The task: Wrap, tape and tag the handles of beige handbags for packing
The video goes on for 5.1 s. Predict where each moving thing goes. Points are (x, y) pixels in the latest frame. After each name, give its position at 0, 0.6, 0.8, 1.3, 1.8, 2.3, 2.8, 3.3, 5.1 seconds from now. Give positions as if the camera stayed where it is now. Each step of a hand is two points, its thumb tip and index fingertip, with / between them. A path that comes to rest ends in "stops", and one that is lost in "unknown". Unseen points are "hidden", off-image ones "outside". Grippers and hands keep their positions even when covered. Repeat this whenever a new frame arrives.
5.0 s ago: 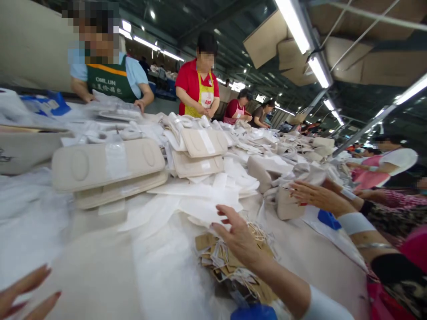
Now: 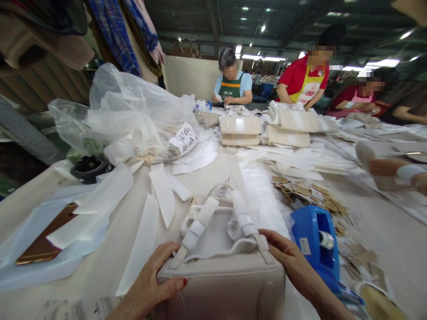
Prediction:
beige handbag with wrapped handles: (222, 267) (219, 268) (221, 267) (218, 264) (220, 264) (224, 269) (220, 263) (217, 255) (215, 258)
left hand: (180, 276)/(182, 252) (184, 267)/(180, 269) (185, 263)/(177, 268) (194, 237)/(184, 238) (204, 221)/(204, 219) (233, 275)/(229, 243) (245, 261)/(230, 251) (252, 262)/(235, 253) unknown
right hand: (261, 243)/(252, 235) (276, 269)/(252, 244) (273, 294)/(251, 261) (255, 266)/(261, 271) (255, 265)/(260, 271) (254, 268)/(259, 272) (245, 224)/(242, 219) (209, 206)/(212, 201) (245, 251)/(234, 237)

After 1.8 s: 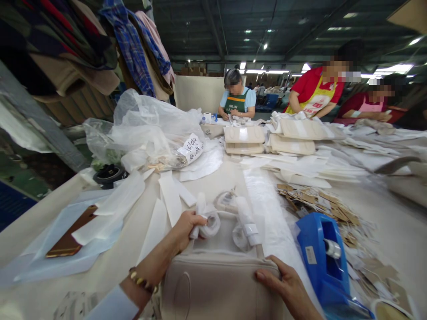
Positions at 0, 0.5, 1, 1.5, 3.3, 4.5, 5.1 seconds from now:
left hand: (208, 224)/(209, 223) (235, 276)/(231, 245) (248, 266)/(233, 256) (255, 267)/(239, 258) unknown
right hand: (257, 269)/(264, 277) (256, 272)/(263, 278) (246, 228)/(244, 223) (214, 212)/(217, 207) (248, 256)/(237, 241) (217, 256)/(223, 253) (217, 257)/(224, 255)

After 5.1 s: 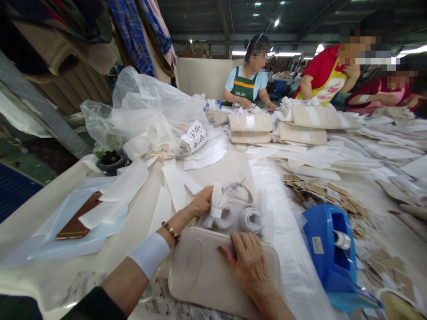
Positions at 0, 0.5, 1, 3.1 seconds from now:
beige handbag with wrapped handles: (225, 249) (227, 251) (227, 247) (231, 239)
left hand: (218, 205)/(220, 194) (219, 204)/(217, 204) (219, 207)/(218, 204) (238, 198)/(238, 204)
right hand: (224, 246)/(230, 243) (220, 240)/(232, 248) (222, 233)/(230, 242) outside

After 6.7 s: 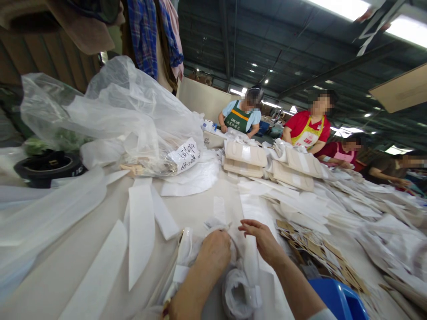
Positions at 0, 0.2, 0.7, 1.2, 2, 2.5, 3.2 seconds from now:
beige handbag with wrapped handles: hidden (218, 300) (220, 303) (216, 309) stops
long white foam wrapping strip: hidden (258, 250) (236, 243) (236, 237) (229, 216) (223, 222) (212, 211)
right hand: (243, 227)/(240, 224) (248, 229)/(246, 230) (245, 244)/(235, 243) (244, 243)/(238, 241) (234, 215)/(236, 210) (239, 231)/(238, 225) unknown

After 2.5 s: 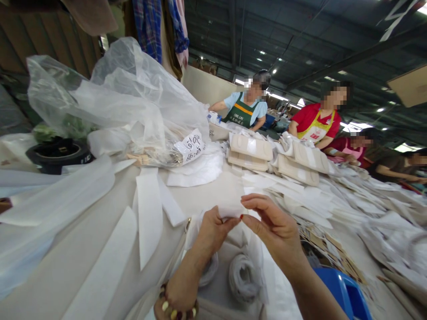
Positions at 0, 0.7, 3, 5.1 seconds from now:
long white foam wrapping strip: (231, 211) (218, 201) hidden (228, 207)
left hand: (241, 219)/(238, 222) (231, 210)/(229, 213) unknown
right hand: (248, 219)/(247, 213) outside outside unknown

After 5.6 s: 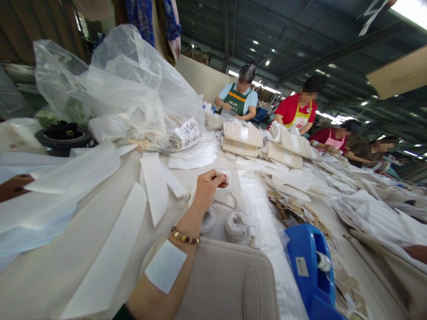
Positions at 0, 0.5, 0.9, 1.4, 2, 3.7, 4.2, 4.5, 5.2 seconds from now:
long white foam wrapping strip: (224, 177) (225, 177) (233, 179) (228, 245) (226, 262) (215, 285) (214, 280) (212, 282) (217, 264)
left hand: (226, 176)/(226, 180) (234, 183)/(232, 185) (240, 187)/(238, 188) (222, 259)/(226, 268) (225, 281)/(227, 283) (212, 306)/(203, 317) (213, 309)/(220, 287) (212, 308)/(221, 283) outside

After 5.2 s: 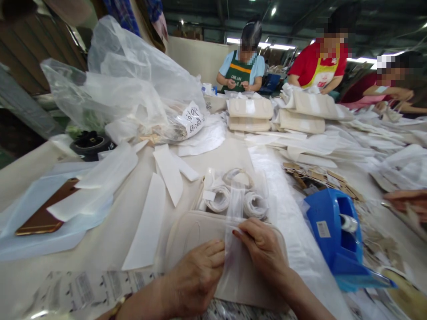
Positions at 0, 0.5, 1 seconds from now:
long white foam wrapping strip: (232, 231) (233, 226) (235, 220)
left hand: (219, 279)/(226, 281) (225, 265)/(224, 276) (228, 272)/(236, 255)
right hand: (237, 227)/(240, 242) (242, 227)/(237, 235) (242, 223)/(238, 232)

